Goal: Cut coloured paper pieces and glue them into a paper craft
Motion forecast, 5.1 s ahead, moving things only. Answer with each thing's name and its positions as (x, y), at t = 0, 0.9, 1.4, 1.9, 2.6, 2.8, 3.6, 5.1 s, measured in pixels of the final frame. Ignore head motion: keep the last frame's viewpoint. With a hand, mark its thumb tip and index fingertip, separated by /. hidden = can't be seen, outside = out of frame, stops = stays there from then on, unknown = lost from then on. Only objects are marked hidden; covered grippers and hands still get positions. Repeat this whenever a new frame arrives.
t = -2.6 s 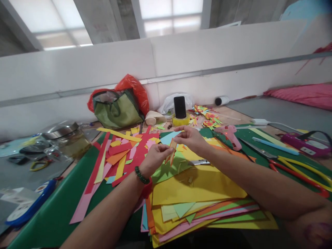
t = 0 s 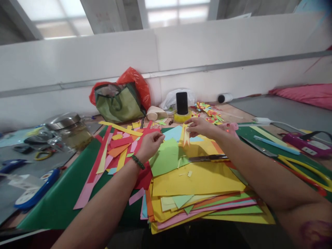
orange and cream paper ribbon craft: (186, 138) (165, 142) hidden hidden hidden hidden hidden (167, 137)
yellow paper strip: (183, 135) (184, 131) (162, 123) (162, 135) (150, 128) (151, 131) (166, 135) (170, 122)
left hand: (167, 136)/(165, 139) (164, 139)/(163, 138) (166, 128)/(174, 141) (159, 127)/(168, 134) (159, 128)/(169, 132) (169, 136)/(172, 136) (152, 123)/(147, 130) (168, 138)/(165, 141)
right hand: (184, 133)/(184, 126) (182, 145)/(179, 142) (175, 138)/(173, 141) (172, 152)/(171, 157) (166, 128)/(170, 128) (165, 123)/(170, 123) (175, 144)/(171, 135) (169, 123)/(174, 119)

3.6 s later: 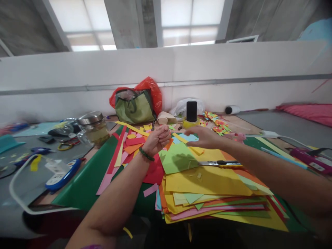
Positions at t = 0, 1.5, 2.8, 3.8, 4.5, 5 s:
orange and cream paper ribbon craft: hidden (182, 138) (172, 138) (177, 148) stops
yellow paper strip: (179, 138) (184, 125) (186, 127) (183, 140) (191, 133) (173, 138)
left hand: (169, 125)/(165, 131) (182, 139)/(179, 142) (175, 136)/(171, 139) (173, 138)/(174, 136) (178, 131)/(180, 141) (172, 131)/(178, 132)
right hand: (186, 146)/(183, 138) (184, 127)/(188, 124) (187, 135)/(187, 133) (192, 149)/(193, 144) (188, 134)/(188, 124) (185, 148)/(179, 146)

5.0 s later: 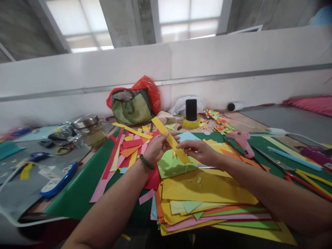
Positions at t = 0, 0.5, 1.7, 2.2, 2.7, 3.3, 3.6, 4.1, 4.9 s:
orange and cream paper ribbon craft: (176, 149) (176, 149) (176, 149) (176, 148) (183, 150) (184, 161) hidden hidden hidden
yellow paper strip: (170, 140) (170, 137) (170, 150) (170, 149) (178, 150) (184, 149) (184, 148) (184, 146) (185, 144)
left hand: (169, 132)/(175, 133) (173, 132)/(177, 135) (168, 136)/(169, 139) (172, 142)/(171, 142) (182, 148)/(184, 151) (187, 154)/(190, 155) (190, 149)/(188, 156) (191, 145)/(186, 156) (193, 145)/(185, 153)
right hand: (183, 151)/(176, 149) (183, 154)/(180, 156) (180, 146)/(180, 147) (177, 149)/(176, 153) (187, 142)/(184, 143) (185, 145)/(186, 142) (190, 136)/(190, 132) (192, 134)/(192, 133) (191, 137)/(193, 134)

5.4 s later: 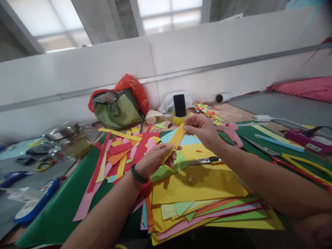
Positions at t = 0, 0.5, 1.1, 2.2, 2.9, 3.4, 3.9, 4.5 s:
yellow paper strip: (174, 143) (175, 141) (171, 147) (169, 135) (168, 129) (165, 130) (168, 128) (157, 149)
left hand: (175, 143)/(179, 151) (176, 148)/(174, 154) (178, 145)/(178, 153) (159, 140)/(165, 133) (151, 136)/(158, 131) (148, 136)/(155, 132) (151, 138)/(158, 131) (162, 144)/(161, 148)
right hand: (182, 127)/(185, 123) (185, 124)/(189, 119) (176, 138)/(178, 134) (187, 131)/(182, 137) (191, 138)/(182, 142) (191, 141)/(182, 143) (192, 137)/(183, 141) (181, 132)/(185, 128)

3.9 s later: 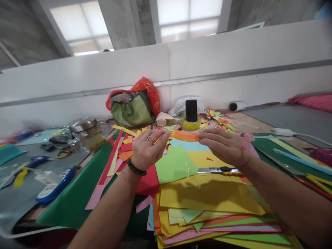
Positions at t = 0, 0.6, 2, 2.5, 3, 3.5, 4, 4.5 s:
yellow paper strip: (183, 131) (168, 151) (172, 143) (174, 146) (175, 145) (177, 146) (179, 145) (180, 147)
large scissors with red and yellow handles: (302, 176) (302, 176) (306, 177) (276, 177) (225, 176) (220, 174) stops
left hand: (165, 139)/(173, 133) (173, 146)/(172, 150) (176, 138)/(175, 141) (180, 140)/(179, 144) (180, 138)/(180, 144) (182, 141)/(182, 146) (184, 143)/(184, 148) (186, 146)/(184, 152)
right hand: (207, 143)/(197, 145) (193, 136)/(197, 133) (323, 190)/(311, 181) unknown

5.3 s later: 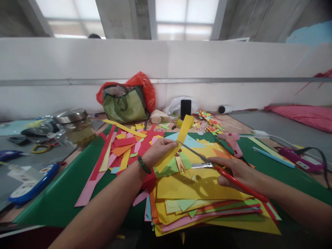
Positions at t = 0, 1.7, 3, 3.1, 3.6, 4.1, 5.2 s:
yellow paper strip: (175, 146) hidden (175, 137) (176, 136) (177, 140) (178, 147) (179, 147)
large scissors with red and yellow handles: (212, 163) (256, 168) (259, 163) stops
left hand: (182, 143)/(180, 150) (176, 148)/(180, 147) (175, 133)/(171, 138) (175, 134)/(172, 138) (174, 142)/(174, 139) (183, 150)/(175, 157) (187, 152)/(180, 158)
right hand: (212, 178)/(203, 160) (249, 157)/(242, 158) (179, 135)/(180, 136) (180, 135)/(180, 135) (184, 138)/(180, 135) (182, 145)/(177, 144) (181, 145)/(181, 147)

